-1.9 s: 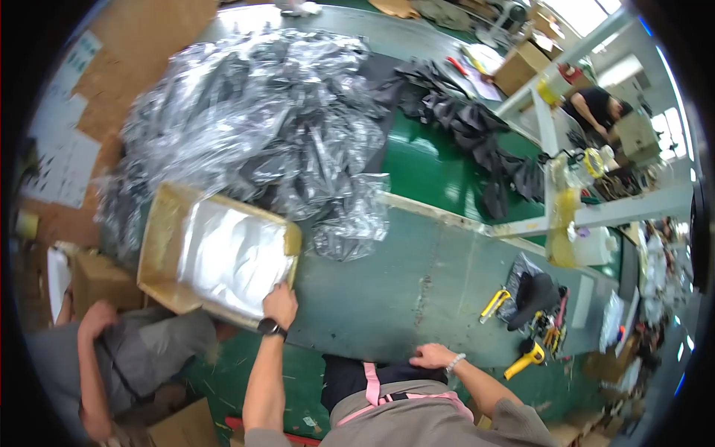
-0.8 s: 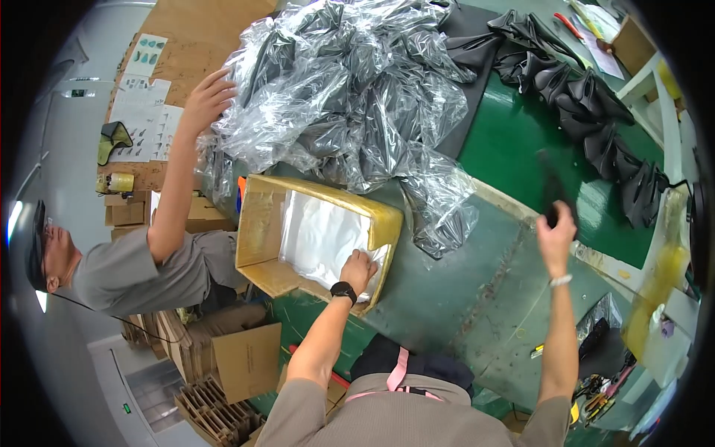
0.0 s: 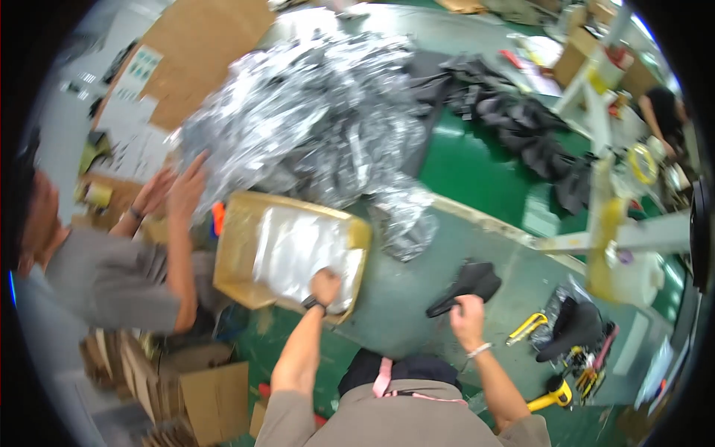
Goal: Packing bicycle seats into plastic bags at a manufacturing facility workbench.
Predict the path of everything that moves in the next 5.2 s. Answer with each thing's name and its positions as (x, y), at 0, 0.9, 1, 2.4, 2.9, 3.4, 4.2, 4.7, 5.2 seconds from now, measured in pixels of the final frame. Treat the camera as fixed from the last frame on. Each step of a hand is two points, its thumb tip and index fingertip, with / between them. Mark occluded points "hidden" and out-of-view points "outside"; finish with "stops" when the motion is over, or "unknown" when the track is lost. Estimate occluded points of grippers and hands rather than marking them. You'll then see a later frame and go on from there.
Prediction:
bunch of clear plastic bags: (307, 253) (392, 290) (383, 294) (403, 303) (404, 303) (428, 308) (405, 309) (436, 310) hidden
stack of clear plastic bags: hidden hidden hidden (312, 253) (329, 262) (384, 278) (420, 299) (382, 290) (417, 309)
left hand: (336, 276)/(330, 278) (414, 325)/(411, 318) (414, 327)/(412, 319) (353, 283)/(347, 279) (316, 278)/(316, 277) (397, 317)/(394, 312) (438, 346)/(432, 343) (392, 342)/(384, 342) (444, 346)/(442, 332)
right hand: (456, 308)/(459, 300) (413, 310)/(408, 309) (416, 310)/(412, 309) (437, 312)/(434, 312) (434, 311)/(431, 307) (431, 308)/(425, 308) (450, 314)/(440, 314) (460, 313)/(453, 323) (463, 315)/(455, 313)

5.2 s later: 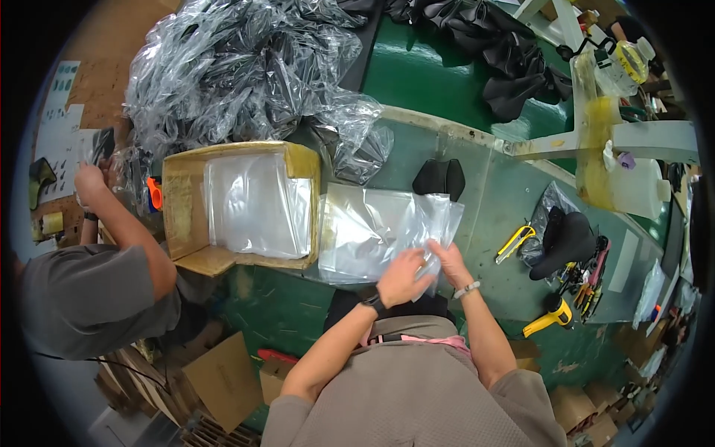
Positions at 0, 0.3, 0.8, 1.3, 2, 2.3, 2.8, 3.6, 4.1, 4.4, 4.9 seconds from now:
black bicycle seat: (439, 182) (437, 181) (444, 184) (478, 192) (484, 234) (494, 226) (453, 245) (414, 192) (208, 87) hidden hidden
black bicycle seat: (511, 96) (511, 96) (511, 96) (511, 96) (511, 96) (511, 96) (511, 96) (511, 96) (511, 96) (511, 96) (434, 64)
clear plastic bag: hidden hidden (381, 238) (382, 234) (383, 236) (384, 234) (388, 234) (427, 214) (222, 93) hidden hidden
left hand: (424, 274)/(419, 258) (360, 267)/(356, 247) (433, 259)/(421, 247) (416, 251)/(415, 250) (430, 250)/(420, 247) (429, 248)/(424, 247) (386, 234)/(391, 234) (415, 268)/(417, 267) (227, 130)/(246, 122) (387, 240)/(375, 225) (435, 255)/(424, 246)
right hand: (438, 236)/(430, 233) (440, 229)/(445, 227) (464, 214)/(454, 225) (465, 227)/(458, 237) (465, 283)/(468, 281) (477, 277)/(477, 277) (448, 287)/(459, 277) (441, 240)/(428, 245) (433, 193)/(427, 187) (465, 105)/(465, 113) (465, 88)/(469, 97)

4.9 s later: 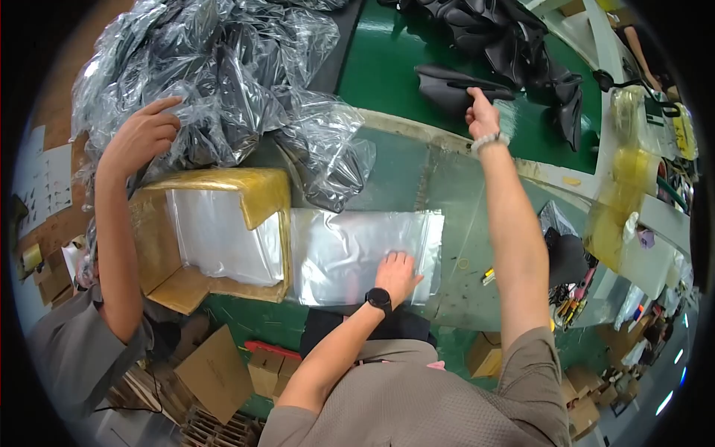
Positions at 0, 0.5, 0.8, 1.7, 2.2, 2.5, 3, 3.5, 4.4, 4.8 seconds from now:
black bicycle seat: (452, 89) (466, 202) (473, 198) (442, 222) (415, 279) (406, 268) (421, 200) hidden hidden hidden
black bicycle seat: hidden hidden hidden hidden hidden hidden hidden (485, 54) (472, 254) (470, 240)
clear plastic bag: (364, 257) (364, 257) (370, 256) (366, 258) (371, 262) (381, 285) (413, 225) hidden hidden hidden
left hand: (421, 276)/(410, 266) (421, 264)/(414, 262) (409, 261)/(408, 260) (383, 255)/(386, 256) (369, 247)/(375, 249) (445, 326)/(450, 318) (377, 270)/(385, 259) (395, 271)/(384, 264) (428, 270)/(420, 261) (411, 268)/(411, 264)
right hand: (470, 90)/(474, 101) (471, 232)/(466, 231) (472, 235)/(481, 224) (433, 263)/(440, 257) (434, 308)/(441, 288) (433, 307)/(436, 300) (418, 245)/(408, 252) (452, 116)/(444, 122) (491, 223)/(488, 213) (462, 253)/(472, 246)

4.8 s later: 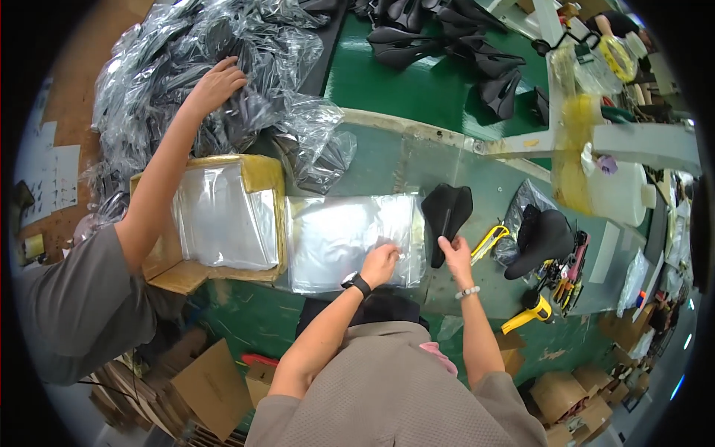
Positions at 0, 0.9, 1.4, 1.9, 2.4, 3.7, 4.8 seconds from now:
black bicycle seat: (446, 216) (445, 212) (385, 249) (373, 201) (236, 186) hidden hidden
black bicycle seat: (400, 47) (400, 47) hidden hidden hidden (437, 201) (412, 214)
clear plastic bag: (356, 242) (358, 240) (350, 239) (382, 204) (281, 174) hidden hidden
left hand: (396, 253)/(397, 251) (367, 238)/(370, 234) (393, 250)/(394, 247) (409, 291)/(413, 294) (287, 185)/(307, 201) (408, 257)/(405, 254) (396, 248)/(399, 252)
right hand: (444, 235)/(454, 230) (430, 253)/(436, 243) (408, 274)/(413, 254) (426, 219)/(413, 231) (335, 238)/(333, 217) (463, 196)/(461, 184) (406, 255)/(411, 242)

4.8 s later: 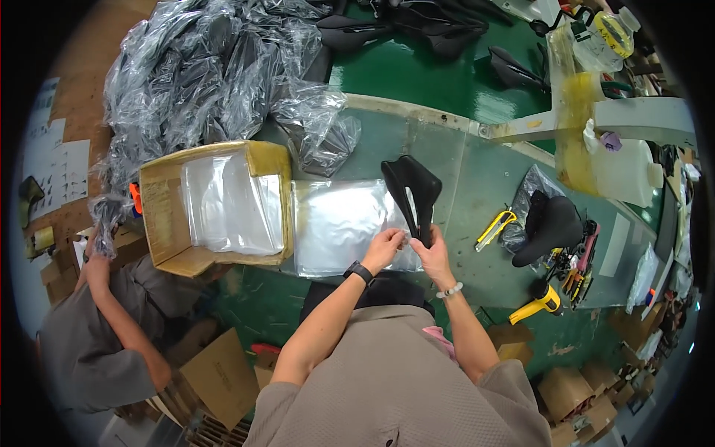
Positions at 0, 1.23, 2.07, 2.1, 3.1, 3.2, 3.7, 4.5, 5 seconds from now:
black bicycle seat: (413, 193) (371, 222) (90, 163) (87, 156) hidden hidden hidden hidden hidden
black bicycle seat: hidden hidden hidden hidden (468, 61) (465, 62) (449, 139) (451, 183) (438, 195)
clear plastic bag: (356, 227) (366, 223) (94, 161) (92, 155) hidden hidden hidden hidden hidden
left hand: (402, 232)/(406, 237) (433, 275)/(436, 268) (106, 169)/(130, 148) (105, 170)/(128, 149) (421, 242)/(412, 231) (417, 237)/(408, 230) (405, 236)/(402, 232) (422, 236)/(414, 234) (410, 232)/(412, 235)
right hand: (412, 239)/(417, 226) (431, 254)/(431, 243) (347, 217)/(345, 197) (353, 208)/(353, 191) (433, 69)/(429, 50) (430, 70)/(425, 52) (441, 160)/(451, 141) (450, 208)/(453, 213) (428, 239)/(440, 228)

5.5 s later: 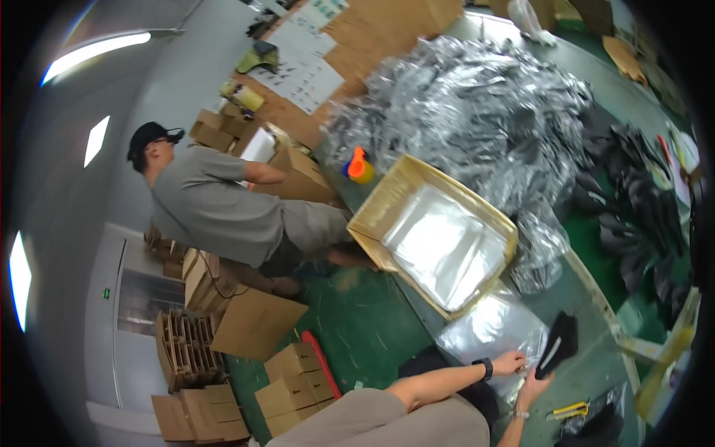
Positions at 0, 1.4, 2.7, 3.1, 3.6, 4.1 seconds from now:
black bicycle seat: hidden hidden (619, 255) (581, 333) (588, 327) (588, 327)
clear plastic bag: (495, 340) (543, 339) hidden hidden hidden hidden
left hand: (523, 358)/(523, 364) (523, 370)/(522, 366) (513, 379)/(516, 367) (517, 376)/(516, 370) (510, 363)/(507, 360) (518, 343)/(516, 343)
right hand: (536, 365)/(550, 365) (548, 379)/(541, 379) (623, 259)/(634, 261) (580, 344)/(583, 343) (528, 353)/(524, 357) (533, 352)/(527, 364)

